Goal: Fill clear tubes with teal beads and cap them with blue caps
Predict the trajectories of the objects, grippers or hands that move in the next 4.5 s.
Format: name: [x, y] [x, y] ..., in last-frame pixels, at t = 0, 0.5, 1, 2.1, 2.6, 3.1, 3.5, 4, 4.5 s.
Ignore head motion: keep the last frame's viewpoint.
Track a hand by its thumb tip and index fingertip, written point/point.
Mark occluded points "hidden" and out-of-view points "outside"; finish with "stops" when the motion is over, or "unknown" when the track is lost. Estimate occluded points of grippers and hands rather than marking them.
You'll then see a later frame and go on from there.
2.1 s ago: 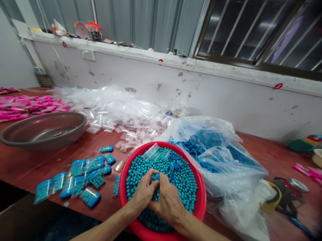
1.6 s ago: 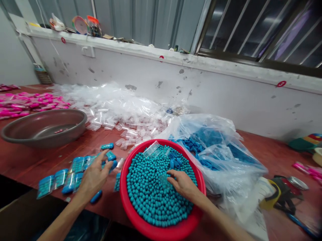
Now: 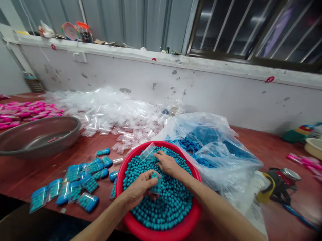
blue cap: hidden hidden hidden [171, 168] [164, 179] [161, 176] [161, 177] [158, 178] [159, 175]
left hand: [160, 179]/[159, 178] [156, 186]/[156, 184] [166, 179]/[164, 184] [162, 179]/[163, 179] [164, 181]/[162, 179] [165, 182]/[164, 180] [163, 184]/[163, 174] [161, 180]/[161, 176] [163, 179]/[164, 171]
right hand: [158, 165]/[153, 157] [169, 188]/[164, 183] [171, 181]/[166, 178] [169, 174]/[170, 171] [171, 178]/[168, 180] [166, 178]/[162, 179] [166, 179]/[161, 185] [165, 185]/[160, 187] [159, 195]/[158, 170]

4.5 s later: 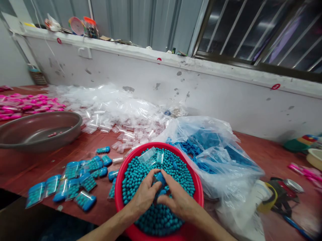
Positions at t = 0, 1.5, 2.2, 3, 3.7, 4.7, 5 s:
clear plastic tube: [158, 187] [111, 166] stops
blue cap: [159, 178] [112, 161] stops
clear plastic tube: [160, 157] [160, 157] [148, 172] [154, 181] [147, 184] [154, 186] [153, 188]
blue cap: hidden [159, 196] [159, 196] [159, 196] [157, 195] [157, 178] [155, 181]
left hand: [163, 183]/[164, 174] [144, 167]/[146, 160] [148, 172]/[150, 169] [160, 176]/[160, 175] [153, 176]/[152, 175] [159, 182]/[158, 172] [159, 181]/[158, 174]
right hand: [158, 200]/[158, 173] [161, 163]/[160, 156] [158, 177]/[157, 176] [164, 168]/[160, 168] [163, 197]/[162, 193] [163, 179]/[159, 187] [162, 185]/[159, 193]

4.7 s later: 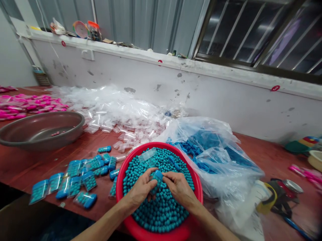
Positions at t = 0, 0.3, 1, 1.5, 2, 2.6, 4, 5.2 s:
clear plastic tube: [154, 184] [153, 186] [156, 182] [158, 188] [105, 164] [104, 188] stops
blue cap: [157, 175] [155, 178] [157, 175] [158, 178] [111, 161] [104, 180] stops
clear plastic tube: hidden hidden hidden hidden hidden [144, 173] [153, 182] [155, 188]
blue cap: hidden hidden hidden hidden hidden hidden [164, 169] [158, 181]
left hand: [160, 180]/[159, 171] [159, 178]/[158, 173] [160, 178]/[159, 171] [163, 181]/[164, 176] [113, 164]/[111, 155] [145, 172]/[150, 167] [157, 176]/[155, 176] [160, 184]/[159, 178]
right hand: [163, 177]/[159, 185] [162, 183]/[159, 190] [152, 200]/[157, 168] [150, 198]/[157, 172] [158, 173]/[157, 168] [162, 179]/[157, 175] [168, 174]/[166, 177] [164, 190]/[160, 186]

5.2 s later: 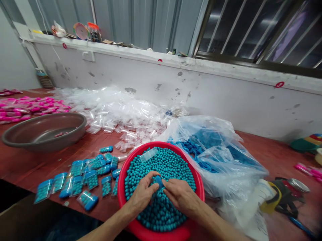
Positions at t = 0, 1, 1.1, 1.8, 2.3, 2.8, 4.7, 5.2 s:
clear plastic tube: hidden hidden hidden hidden hidden hidden [117, 176] [122, 169]
left hand: [161, 184]/[160, 177] [164, 185]/[165, 171] [164, 183]/[166, 170] [163, 182]/[162, 175] [162, 184]/[163, 175] [161, 178]/[162, 172] [99, 176]/[107, 167] [117, 171]/[122, 166]
right hand: [165, 190]/[161, 186] [152, 205]/[163, 166] [154, 200]/[163, 165] [166, 181]/[160, 176] [165, 185]/[160, 180] [154, 203]/[159, 172] unknown

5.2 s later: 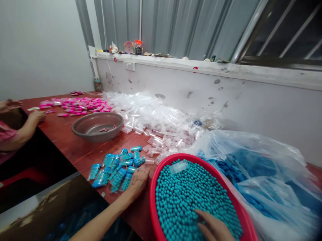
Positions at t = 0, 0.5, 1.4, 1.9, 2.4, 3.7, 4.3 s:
clear plastic tube: [178, 167] [178, 167] [193, 171] [197, 193] [197, 177] hidden hidden
clear plastic tube: [150, 173] [165, 179] [200, 194] [200, 194] [200, 194] hidden hidden
left hand: [146, 175]/[151, 170] [171, 162]/[174, 154] [183, 173]/[188, 164] [192, 191]/[191, 196] [184, 179]/[188, 172] [120, 166]/[120, 159] [112, 181]/[111, 171]

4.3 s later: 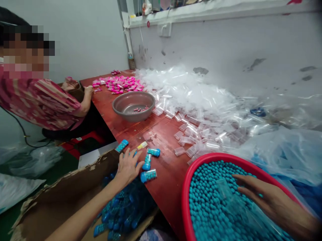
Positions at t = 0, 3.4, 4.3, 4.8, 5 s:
right hand: [235, 188]/[230, 177] outside outside unknown

